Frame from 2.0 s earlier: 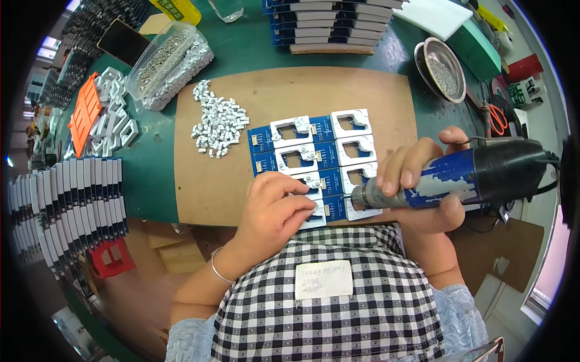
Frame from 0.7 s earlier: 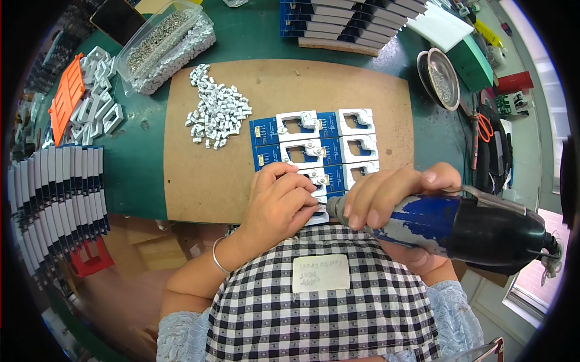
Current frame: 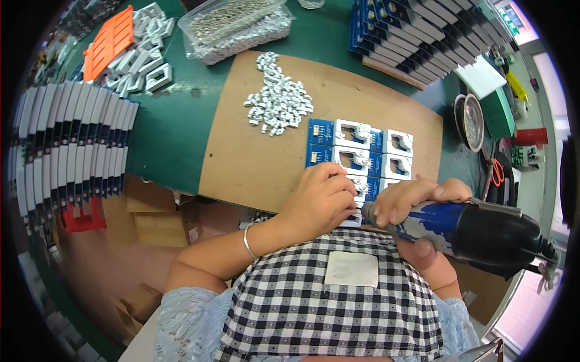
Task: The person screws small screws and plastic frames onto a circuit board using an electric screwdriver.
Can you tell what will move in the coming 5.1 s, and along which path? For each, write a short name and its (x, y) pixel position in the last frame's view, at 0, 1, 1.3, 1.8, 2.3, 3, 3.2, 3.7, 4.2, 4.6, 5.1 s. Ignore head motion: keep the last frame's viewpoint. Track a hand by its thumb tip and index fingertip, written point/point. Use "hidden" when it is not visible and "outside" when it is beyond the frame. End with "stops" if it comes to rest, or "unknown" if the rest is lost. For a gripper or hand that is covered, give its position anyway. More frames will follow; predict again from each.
blue and black electric screwdriver: (453, 229) (478, 217) (478, 222) (475, 226) (479, 231) (473, 242) (474, 243) (472, 249) (462, 261) stops
small white plastic clip: hidden (278, 146) (348, 207) hidden hidden hidden hidden hidden hidden hidden hidden
left hand: (348, 212)/(351, 206) (273, 152)/(274, 147) (335, 212)/(349, 209) (336, 212)/(350, 207) (341, 214)/(350, 210) (345, 214)/(352, 210) (345, 214)/(353, 209) (348, 214)/(354, 209) stops
right hand: (419, 264)/(437, 190) (473, 234)/(471, 172) (472, 238)/(472, 180) (461, 243)/(464, 184) (461, 257)/(467, 186) (438, 274)/(462, 202) (438, 275)/(463, 201) (442, 276)/(464, 203) (411, 285)/(448, 218) (416, 282)/(449, 212) (400, 270)/(447, 218)

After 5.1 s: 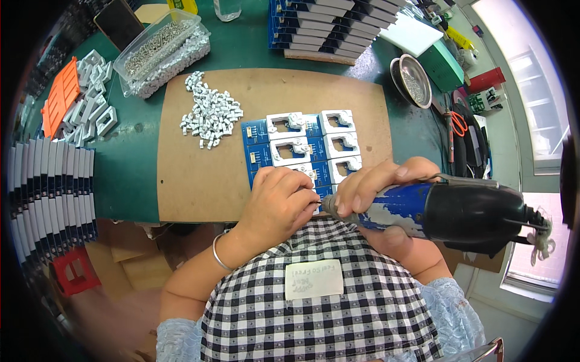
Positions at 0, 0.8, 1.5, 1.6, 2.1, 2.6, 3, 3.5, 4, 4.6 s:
blue and black electric screwdriver: (426, 211) (461, 179) (431, 161) (432, 163) (443, 143) (443, 139) (451, 110) (415, 79) (394, 85) (421, 92)
blue circuit board panel with white frames: (304, 164) (303, 160) (289, 172) stops
small white plastic clip: hidden hidden (200, 143) (204, 143) (247, 145) (302, 138) (302, 134) hidden hidden hidden
left hand: (310, 207)/(310, 200) (299, 189)/(309, 182) (202, 148)/(197, 139) (202, 148)/(196, 139) (238, 150)/(238, 141) (294, 140)/(296, 134) (297, 141)/(300, 135) (296, 142)/(296, 136) (299, 141)/(298, 137) (230, 117)/(230, 111)
right hand: (362, 244)/(395, 172) (468, 175)/(469, 144) (443, 160)/(438, 132) (442, 161)/(435, 132) (456, 145)/(442, 117) (450, 142)/(437, 112) (455, 116)/(435, 75) (366, 102)/(371, 49) (339, 121)/(345, 63) (440, 96)/(414, 53)

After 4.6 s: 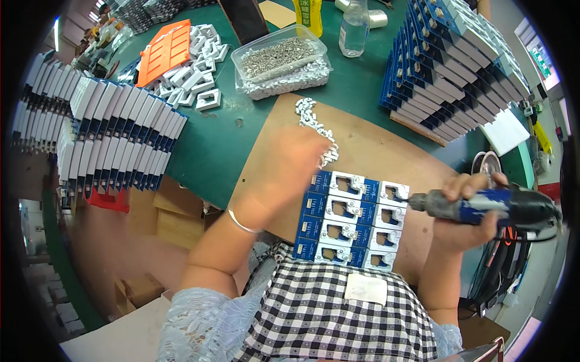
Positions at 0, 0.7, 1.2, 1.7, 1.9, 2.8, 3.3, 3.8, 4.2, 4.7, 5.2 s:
blue and black electric screwdriver: (483, 206) (486, 222) (495, 221) (493, 218) (497, 208) (488, 190) (477, 193) (492, 202) (488, 207) (486, 206) (483, 207)
left hand: (324, 155)/(326, 149) (280, 128)/(277, 126) (381, 183)/(386, 178) (382, 185)/(388, 184) (385, 186)/(391, 185) (390, 188)/(407, 169) (393, 188)/(409, 169) (362, 150)/(368, 139) (291, 118)/(290, 110) (286, 112)/(287, 104) (282, 111)/(283, 105)
right hand: (494, 217)/(494, 166) (497, 234)/(499, 188) (492, 226)/(496, 194) (486, 217)/(492, 189) (483, 208)/(492, 179) (448, 191)/(467, 154) (431, 191)/(460, 156) (488, 204)/(496, 169) (489, 210)/(494, 174) (487, 209)/(492, 177) (483, 208)/(488, 177)

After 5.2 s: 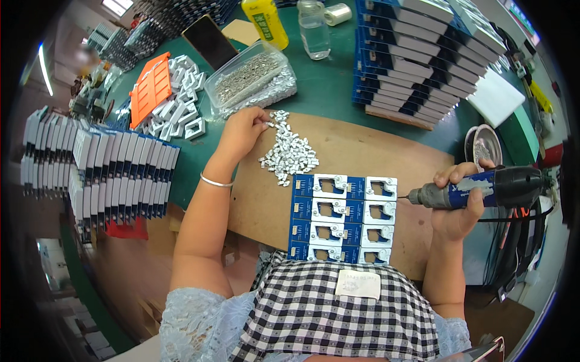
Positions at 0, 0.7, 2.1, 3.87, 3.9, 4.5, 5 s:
blue and black electric screwdriver: (478, 190) (491, 188) (486, 180) (483, 190) (484, 190) (489, 210) (483, 219)
small white plastic clip: (269, 124) (386, 188) hidden hidden hidden hidden hidden
small white plastic clip: hidden hidden hidden (261, 127) (259, 128) (360, 213) (364, 212)
left hand: (265, 126)/(266, 120) (376, 192)/(384, 187) (382, 190)/(396, 173) (260, 128)/(261, 122) (258, 129)/(258, 123) (351, 217)/(353, 213) (355, 215)/(359, 212)
right hand: (476, 192)/(482, 155) (466, 187)/(475, 156) (432, 180)/(460, 139) (474, 196)/(481, 155) (474, 197)/(482, 156) (475, 218)/(484, 174) (454, 232)/(468, 174)

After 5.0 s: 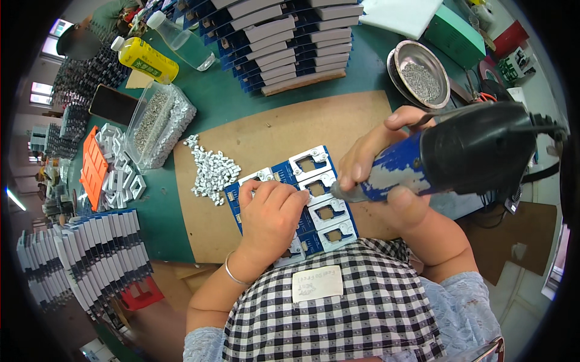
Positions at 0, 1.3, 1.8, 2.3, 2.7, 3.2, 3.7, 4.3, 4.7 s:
blue and black electric screwdriver: (429, 158) (341, 170) (400, 145) (441, 140) (450, 144) (445, 137) (436, 145) (391, 142) (391, 130)
small white plastic clip: hidden hidden hidden (194, 155) (324, 177) (326, 176) hidden hidden hidden
left hand: (302, 201)/(301, 197) (314, 197)/(308, 196) (200, 153)/(199, 149) (200, 162)/(199, 155) (315, 183)/(319, 176) (316, 185)/(322, 178) (318, 183)/(325, 171) (324, 182)/(325, 170) (327, 179)/(329, 160)
right hand: (387, 195)/(386, 108) (300, 217)/(299, 139) (401, 167)/(380, 90) (433, 163)/(417, 93) (438, 160)/(426, 103) (425, 154)/(418, 102) (371, 187)/(378, 97) (322, 175)/(337, 101) (366, 169)/(358, 95)

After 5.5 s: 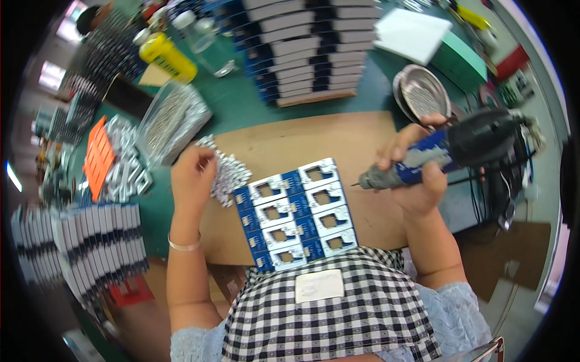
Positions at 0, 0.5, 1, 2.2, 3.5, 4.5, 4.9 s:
blue and black electric screwdriver: (440, 151) (458, 165) (448, 175) (443, 180) (431, 172) (440, 193) (444, 203)
small white plastic clip: hidden hidden hidden hidden hidden (252, 202) (320, 225)
left hand: (220, 161)/(217, 155) (329, 200)/(333, 193) (328, 197)/(329, 192) (333, 197)/(332, 191) (207, 151)/(205, 147) (248, 201)/(247, 195) (313, 230)/(314, 226)
right hand: (432, 167)/(423, 113) (443, 180)/(438, 130) (424, 191)/(425, 135) (381, 208)/(398, 133) (432, 186)/(426, 123) (444, 213)/(430, 143) (446, 224)/(432, 160)

